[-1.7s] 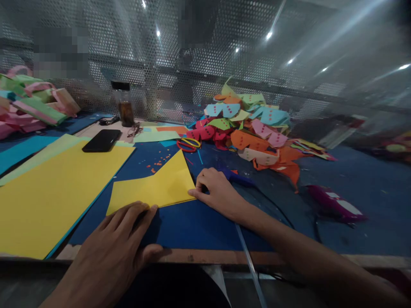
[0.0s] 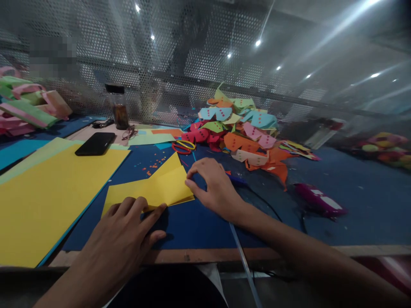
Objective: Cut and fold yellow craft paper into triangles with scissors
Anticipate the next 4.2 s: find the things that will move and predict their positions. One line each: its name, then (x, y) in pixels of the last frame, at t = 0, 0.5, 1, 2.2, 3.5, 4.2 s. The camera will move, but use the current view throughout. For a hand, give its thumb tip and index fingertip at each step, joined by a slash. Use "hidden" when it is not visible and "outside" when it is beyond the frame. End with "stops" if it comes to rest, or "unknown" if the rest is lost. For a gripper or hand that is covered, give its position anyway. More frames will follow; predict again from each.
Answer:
left hand: (160, 226)/(166, 207) (161, 226)/(163, 209) (160, 227)/(163, 208) (158, 227)/(164, 208) (147, 221)/(158, 212) (143, 223)/(155, 211)
right hand: (187, 182)/(188, 180) (168, 200)/(171, 199) (172, 201)/(173, 199) (197, 196)/(190, 197) (186, 195)/(179, 200) (186, 196)/(179, 200)

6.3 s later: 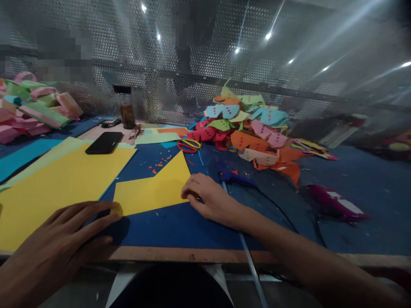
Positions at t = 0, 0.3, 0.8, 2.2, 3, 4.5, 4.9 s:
left hand: (107, 237)/(119, 216) (100, 236)/(113, 217) (97, 239)/(106, 221) (142, 235)/(148, 213) (139, 236)/(148, 211) (149, 202)/(150, 200) (138, 204)/(141, 200)
right hand: (192, 195)/(184, 200) (192, 195)/(184, 199) (192, 195)/(184, 199) (169, 202)/(167, 202) (201, 195)/(195, 197) (199, 196)/(190, 200) (199, 197)/(190, 200)

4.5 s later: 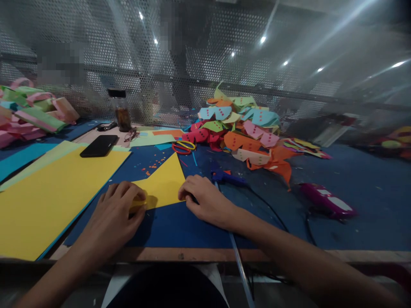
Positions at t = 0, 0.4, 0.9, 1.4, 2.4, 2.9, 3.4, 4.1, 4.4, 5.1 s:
folded yellow paper sheet: (159, 188) (158, 189) (157, 190) (156, 191) (153, 190) (154, 192) (153, 191) (152, 174) (150, 182) (153, 198)
left hand: (141, 203)/(143, 201) (130, 205)/(133, 201) (116, 208)/(121, 203) (107, 209)/(114, 204) (109, 208)/(111, 197) (154, 175)/(157, 170) (160, 172)/(163, 162) (145, 152)/(140, 151) unknown
right hand: (191, 196)/(182, 200) (191, 197)/(182, 200) (192, 197)/(182, 200) (191, 197)/(182, 200) (175, 192)/(172, 177) (174, 192)/(172, 178) (175, 194)/(171, 177) (192, 168)/(189, 167) (191, 170)/(186, 168) (184, 162)/(180, 175)

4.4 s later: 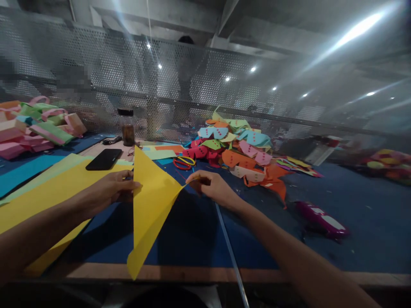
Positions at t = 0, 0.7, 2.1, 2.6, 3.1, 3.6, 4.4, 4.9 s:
folded yellow paper sheet: (153, 197) (155, 213) (167, 224) (169, 225) (169, 219) (166, 225) (160, 212) (155, 212)
right hand: (192, 186)/(187, 184) (185, 178)/(181, 190) (194, 193)/(189, 192) (195, 189)/(191, 188) (194, 189)/(193, 186) (197, 190)/(191, 191) (191, 185)/(187, 184) (183, 187)/(180, 187)

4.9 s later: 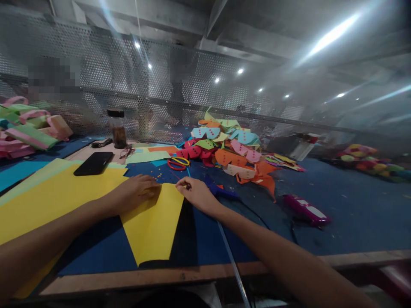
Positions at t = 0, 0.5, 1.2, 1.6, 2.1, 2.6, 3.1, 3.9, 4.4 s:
folded yellow paper sheet: (152, 215) (151, 215) (151, 216) (153, 217) (154, 218) (153, 217) (159, 213) stops
left hand: (154, 191)/(161, 189) (154, 194)/(163, 189) (155, 197)/(162, 195) (154, 198)/(160, 193) (155, 198)/(160, 194) (154, 198)/(160, 194) (156, 202)/(161, 194) (157, 203)/(162, 195) (156, 206)/(162, 193)
right hand: (179, 187)/(176, 188) (181, 193)/(175, 193) (182, 191)/(175, 193) (176, 196)/(172, 196) (180, 197)/(173, 198) (181, 197)/(173, 197) (179, 190)/(176, 191) (176, 196)/(174, 195) (180, 201)/(173, 201)

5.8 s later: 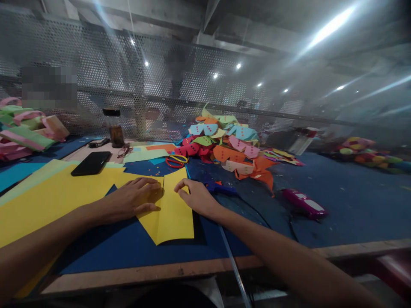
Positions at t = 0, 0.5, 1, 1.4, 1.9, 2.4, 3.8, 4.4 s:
left hand: (155, 205)/(161, 190) (155, 207)/(163, 191) (156, 207)/(163, 191) (156, 208)/(163, 193) (156, 209)/(163, 190) (157, 211)/(164, 193) (155, 224)/(164, 191) (156, 226)/(163, 190)
right hand: (181, 192)/(175, 192) (179, 197)/(173, 198) (178, 192)/(175, 192) (180, 203)/(171, 203) (181, 198)/(174, 200) (181, 208)/(173, 208) (178, 216)/(171, 214) (181, 223)/(173, 219)

